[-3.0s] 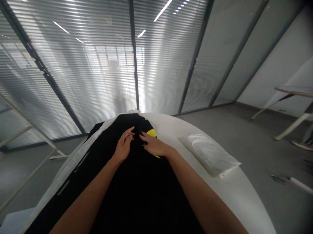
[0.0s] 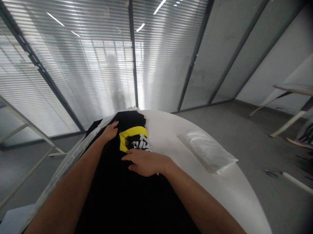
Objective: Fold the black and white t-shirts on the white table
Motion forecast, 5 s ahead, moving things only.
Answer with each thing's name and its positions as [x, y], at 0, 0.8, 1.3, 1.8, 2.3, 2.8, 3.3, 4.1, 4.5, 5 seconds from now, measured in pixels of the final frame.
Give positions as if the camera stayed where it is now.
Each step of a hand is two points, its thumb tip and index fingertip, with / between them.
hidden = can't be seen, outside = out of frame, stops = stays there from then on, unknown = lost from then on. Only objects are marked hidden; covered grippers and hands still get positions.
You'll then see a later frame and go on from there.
black t-shirt with yellow and white print: [134, 162] [132, 165] [134, 163] [135, 163] [137, 162] [146, 161] [143, 169] [148, 174] [153, 176] [152, 177]
left hand: [117, 129]/[119, 121] [118, 134]/[117, 125] [129, 120]/[132, 116] [142, 120]/[142, 120] [137, 113]/[135, 109] [130, 148]/[127, 143] [125, 156]/[127, 152] [135, 168]/[137, 155] [144, 173]/[144, 164] [136, 164]/[138, 158]
right hand: [129, 168]/[122, 162] [135, 182]/[123, 178] [144, 152]/[142, 146] [152, 157]/[145, 155] [154, 153]/[149, 152] [162, 145]/[159, 143] unknown

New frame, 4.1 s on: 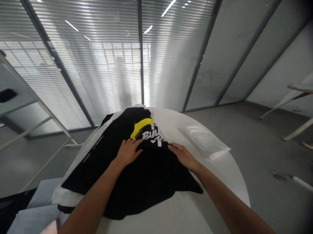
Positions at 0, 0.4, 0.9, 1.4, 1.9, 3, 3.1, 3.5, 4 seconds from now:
left hand: [142, 150]/[143, 140] [148, 152]/[148, 147] [142, 145]/[144, 142] [150, 153]/[153, 142] [138, 141]/[142, 138] [158, 161]/[152, 134] [160, 166]/[156, 136] [151, 146]/[149, 134] [141, 139]/[141, 136]
right hand: [168, 145]/[164, 147] [168, 146]/[163, 149] [167, 167]/[163, 144] [166, 151]/[161, 150] [158, 176]/[156, 148] [174, 153]/[167, 147] [173, 151]/[167, 148] [163, 161]/[161, 149] [173, 164]/[166, 157]

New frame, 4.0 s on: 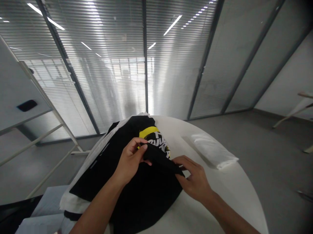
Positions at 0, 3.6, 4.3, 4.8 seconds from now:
black t-shirt with yellow and white print: [157, 158] [162, 152] stops
left hand: [147, 146]/[147, 143] [148, 137]/[150, 129] [162, 174]/[162, 166] [152, 166]/[156, 166]
right hand: [178, 172]/[171, 165] [172, 133]/[171, 127] [165, 167]/[162, 162] [161, 193]/[157, 167]

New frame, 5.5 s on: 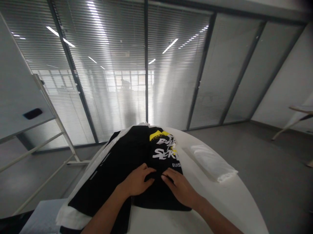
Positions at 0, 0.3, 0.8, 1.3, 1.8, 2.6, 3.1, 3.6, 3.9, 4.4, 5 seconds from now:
black t-shirt with yellow and white print: [161, 166] [161, 166] [159, 166] [159, 168] [159, 168] [160, 168] [162, 170] [165, 173] [164, 179] stops
left hand: [153, 181]/[156, 171] [151, 169]/[154, 166] [148, 167]/[153, 162] [140, 182]/[147, 185] [139, 190]/[145, 197] [146, 185]/[142, 177] [145, 193]/[152, 180] [150, 181]/[151, 173] [149, 182]/[149, 177] [154, 182]/[151, 186] [149, 175]/[149, 177]
right hand: [163, 176]/[163, 180] [162, 181]/[161, 177] [172, 182]/[162, 168] [170, 195]/[157, 189] [178, 204]/[159, 194] [180, 191]/[176, 173] [188, 202]/[173, 177] [184, 190]/[178, 180] [181, 183]/[180, 182] [183, 190]/[181, 190] [183, 193]/[175, 189]

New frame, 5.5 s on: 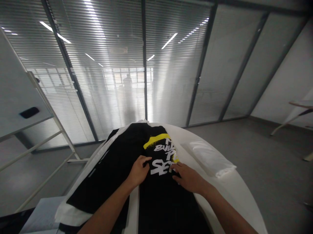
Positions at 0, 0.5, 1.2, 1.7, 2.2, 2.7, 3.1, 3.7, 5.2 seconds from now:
black t-shirt with yellow and white print: [162, 175] [163, 177] [164, 178] [164, 180] [166, 188] [164, 193] [164, 190] [163, 188] [167, 193]
left hand: [147, 163]/[152, 158] [146, 166]/[148, 157] [148, 172]/[149, 172] [147, 174]/[151, 171] [148, 175]/[152, 172] [148, 170]/[147, 173] [145, 149]/[145, 151] [153, 144]/[150, 143] [155, 153]/[154, 147]
right hand: [175, 176]/[171, 172] [177, 170]/[176, 166] [181, 175]/[178, 172] [180, 171]/[181, 174] [182, 176]/[178, 173] [180, 171]/[178, 170] [175, 150]/[175, 148] [168, 140]/[168, 141] [171, 148]/[170, 145]

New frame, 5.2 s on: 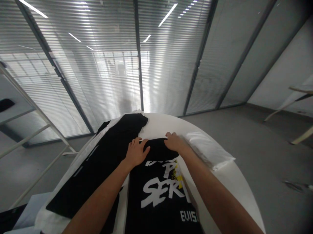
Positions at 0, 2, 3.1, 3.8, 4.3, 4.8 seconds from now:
black t-shirt with yellow and white print: [160, 189] [159, 179] [156, 183] stops
left hand: [148, 147]/[147, 140] [141, 146]/[143, 141] [140, 142]/[140, 137] [135, 144]/[140, 140] [139, 146]/[144, 142] unknown
right hand: [166, 140]/[165, 137] [169, 142]/[168, 137] [166, 135]/[167, 135] [174, 138]/[169, 135] [166, 140]/[163, 140] [165, 141]/[164, 142]

